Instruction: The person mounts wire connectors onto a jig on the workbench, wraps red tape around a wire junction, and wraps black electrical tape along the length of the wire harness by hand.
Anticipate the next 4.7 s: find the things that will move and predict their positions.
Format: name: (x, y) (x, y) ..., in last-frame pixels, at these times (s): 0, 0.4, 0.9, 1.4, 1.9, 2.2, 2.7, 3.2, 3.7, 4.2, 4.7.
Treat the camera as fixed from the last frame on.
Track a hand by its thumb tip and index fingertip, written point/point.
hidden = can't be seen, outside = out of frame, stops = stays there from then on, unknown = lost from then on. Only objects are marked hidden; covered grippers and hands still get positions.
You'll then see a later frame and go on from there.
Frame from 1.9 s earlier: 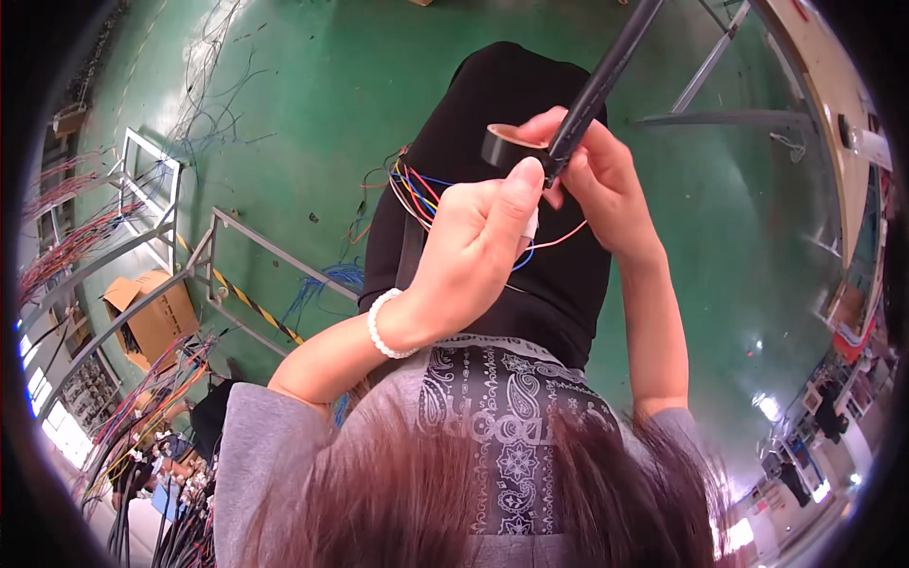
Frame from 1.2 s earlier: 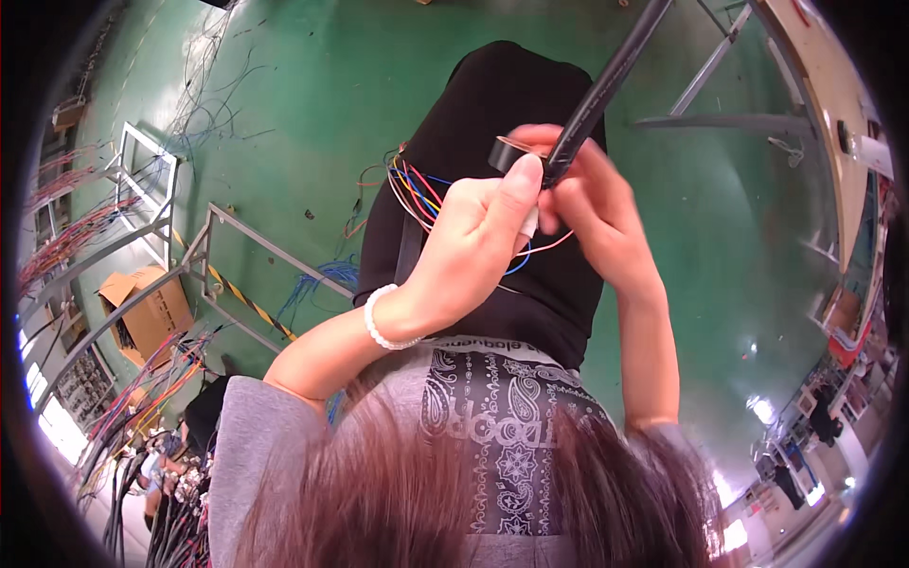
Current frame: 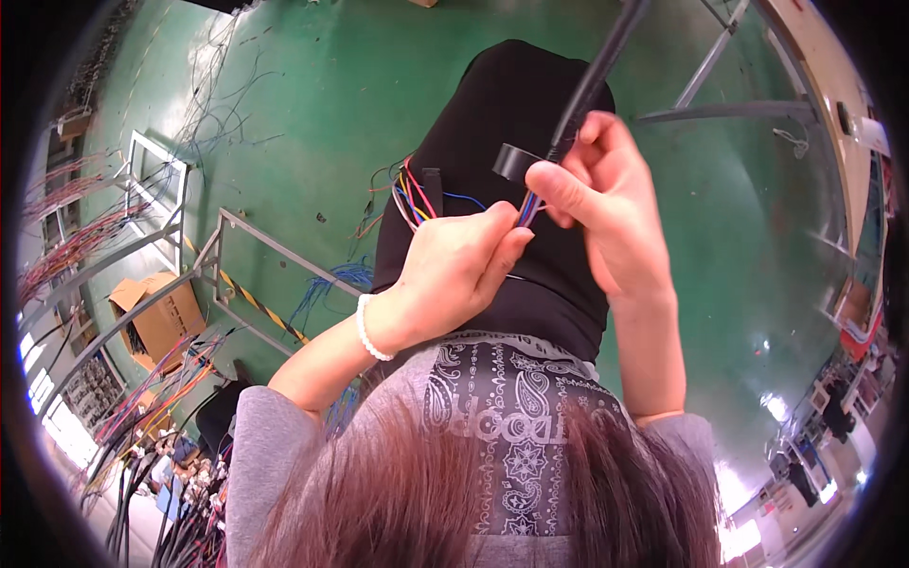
nearly empty black tape roll: (517, 165) (541, 178) (513, 188) (516, 215) (524, 219) (486, 209) (489, 252) (514, 251) (466, 224) (494, 299) (461, 248)
black-wrapped wire harness: (564, 138) (582, 156) (578, 149) (541, 153) (550, 159) (551, 159) (532, 174) (542, 181) (536, 181) (536, 197) (532, 193)
left hand: (525, 237)/(501, 238) (519, 229)/(500, 257) (521, 259)/(502, 266) (502, 261)/(483, 262) (493, 255)/(481, 261) (490, 279)/(476, 283) (485, 286)/(459, 290) (482, 276)/(466, 288) (467, 294)/(460, 310) (473, 297)/(448, 296) (466, 305)/(459, 309)
right hand: (535, 162)/(555, 143) (582, 189)/(537, 173) (534, 169)/(549, 154) (528, 233)/(539, 204) (530, 238)/(520, 230) (508, 197)/(529, 185) (505, 260)/(521, 254) (529, 247)/(520, 255) (487, 223)/(469, 197) (490, 310)/(503, 292) (473, 252)/(463, 243)

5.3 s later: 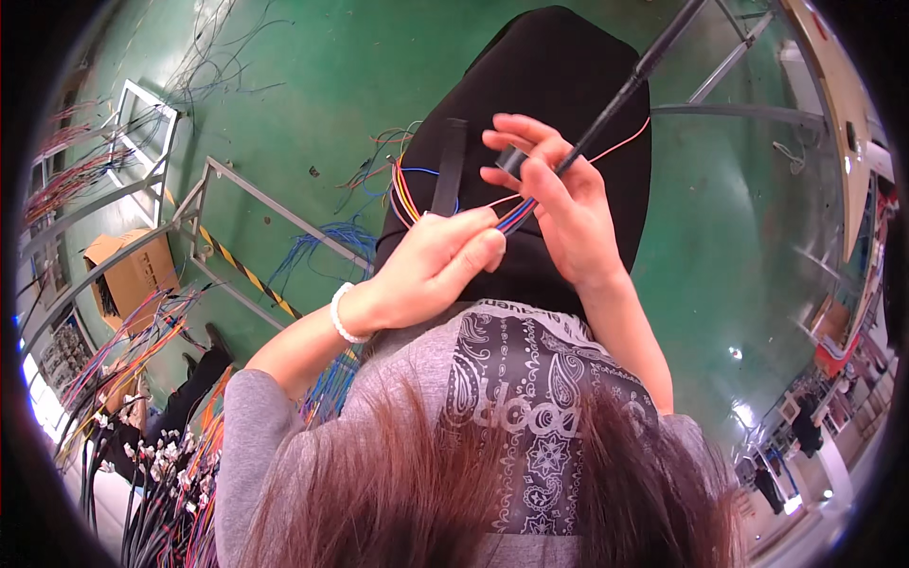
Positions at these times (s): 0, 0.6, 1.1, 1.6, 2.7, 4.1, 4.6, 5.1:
nearly empty black tape roll: (513, 163) (502, 187) (493, 267) (547, 229) hidden hidden hidden hidden
full black tape roll: hidden hidden hidden hidden hidden (503, 205) (490, 217) (482, 221)
black-wrapped wire harness: (598, 125) (588, 136) (579, 145) (579, 131) (531, 50) (518, 130) (530, 143) (518, 138)
left hand: (503, 241)/(482, 261) (503, 256)/(483, 251) (487, 260)/(487, 249) (490, 239)/(469, 251) (433, 138)/(432, 145) (500, 259)/(495, 219) (501, 262)/(499, 229) (493, 260)/(489, 231)
right hand: (534, 160)/(526, 165) (522, 211)/(547, 180) (490, 339)/(518, 285) (521, 236)/(524, 215) unknown

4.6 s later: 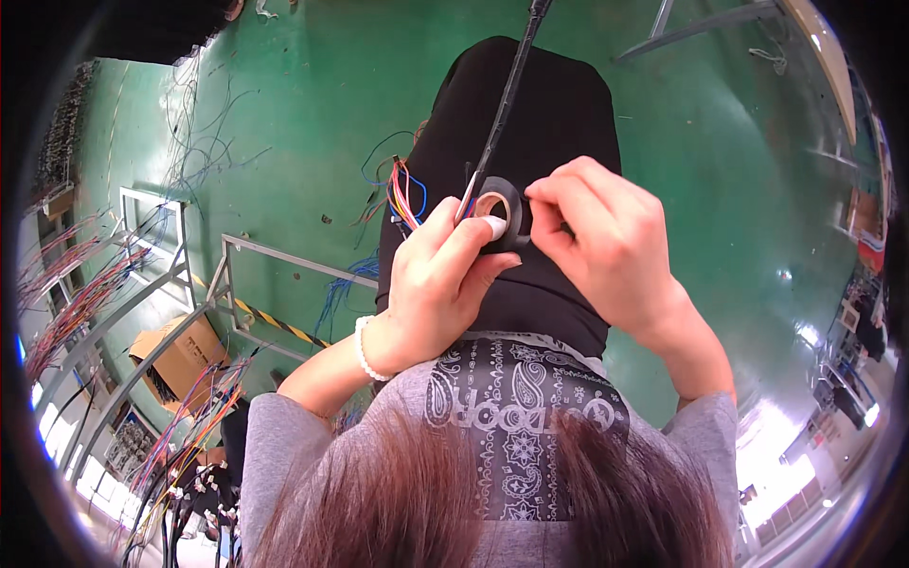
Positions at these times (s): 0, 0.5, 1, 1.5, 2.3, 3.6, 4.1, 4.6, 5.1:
full black tape roll: (498, 214) (492, 220) (495, 219) (471, 239) (488, 237) (521, 257) (527, 282) (529, 179) (570, 194)
black-wrapped wire harness: (496, 132) (482, 131) (474, 129) (481, 138) (521, 123) (462, 140) (473, 141) (496, 109) (495, 103)
left hand: (508, 258)/(493, 227) (499, 259)/(485, 232) (509, 270)/(491, 233) (490, 254)/(460, 244) (500, 245)/(490, 238) (481, 239)/(476, 214) (479, 257)/(467, 252) (441, 189)/(445, 172) (462, 190)/(464, 177)
right hand: (551, 208)/(548, 194) (532, 210)/(543, 205) (523, 206)/(517, 217) (510, 234)/(518, 228) (515, 240)/(523, 245) (531, 295)/(530, 279) (538, 330)/(546, 302) (513, 182)/(457, 140) (543, 192)/(469, 152)

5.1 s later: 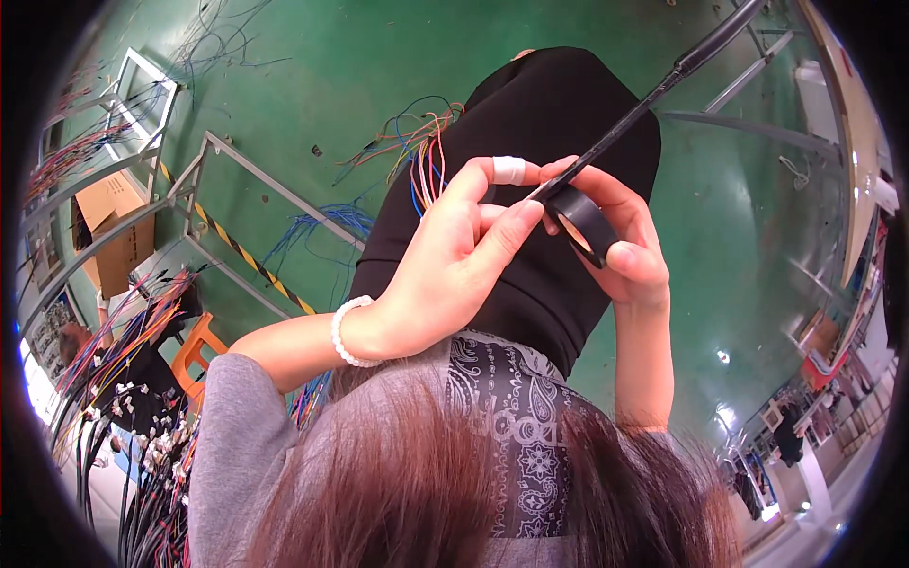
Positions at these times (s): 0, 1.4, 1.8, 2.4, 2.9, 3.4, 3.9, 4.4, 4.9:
full black tape roll: (581, 226) (581, 182) (582, 181) (577, 168) (493, 107) (553, 146) (518, 104) (537, 171) (518, 110)
black-wrapped wire harness: (606, 139) (603, 95) (597, 92) (598, 90) (602, 74) (582, 77) (609, 87) (598, 92) (604, 95)
left hand: (534, 209)/(532, 191) (533, 164)/(535, 152) (529, 149)/(530, 127) (531, 154)/(529, 134) (523, 154)/(525, 148) (522, 138)/(516, 167) (541, 127)/(532, 193) (514, 181)/(521, 168) (518, 177)/(511, 214)
right hand: (624, 258)/(546, 167) (611, 209)/(602, 165) (614, 210)/(599, 172) (609, 194)/(596, 171) (571, 151)/(575, 103) (564, 172)/(547, 153) (608, 145)/(613, 116) (529, 214)/(558, 178) (560, 98)/(499, 84)

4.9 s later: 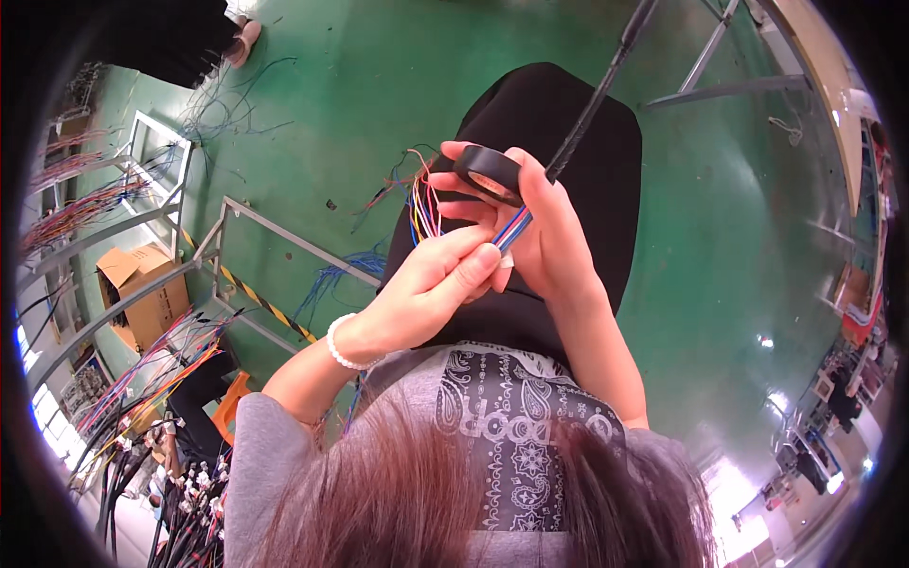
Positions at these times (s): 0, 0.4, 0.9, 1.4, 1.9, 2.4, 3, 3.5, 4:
full black tape roll: (490, 175) (495, 197) (530, 218) (486, 191) (465, 162) (435, 165) (414, 177) (415, 153) (432, 153)
black-wrapped wire harness: (571, 142) (569, 121) (558, 144) (557, 129) (579, 90) (573, 29) (549, 32) (516, 80) (503, 119)
left hand: (496, 245)/(498, 277) (491, 261)/(483, 257) (482, 263)/(477, 267) (476, 265)/(467, 289) (505, 204)/(498, 213) (446, 187)/(456, 214) (424, 191)/(437, 205) (445, 176)/(451, 209) (455, 188)/(474, 202)
right hand: (526, 157)/(470, 149) (515, 243)/(533, 176) (536, 218)/(511, 196) (526, 206)/(547, 181) (509, 150)/(518, 150) unknown

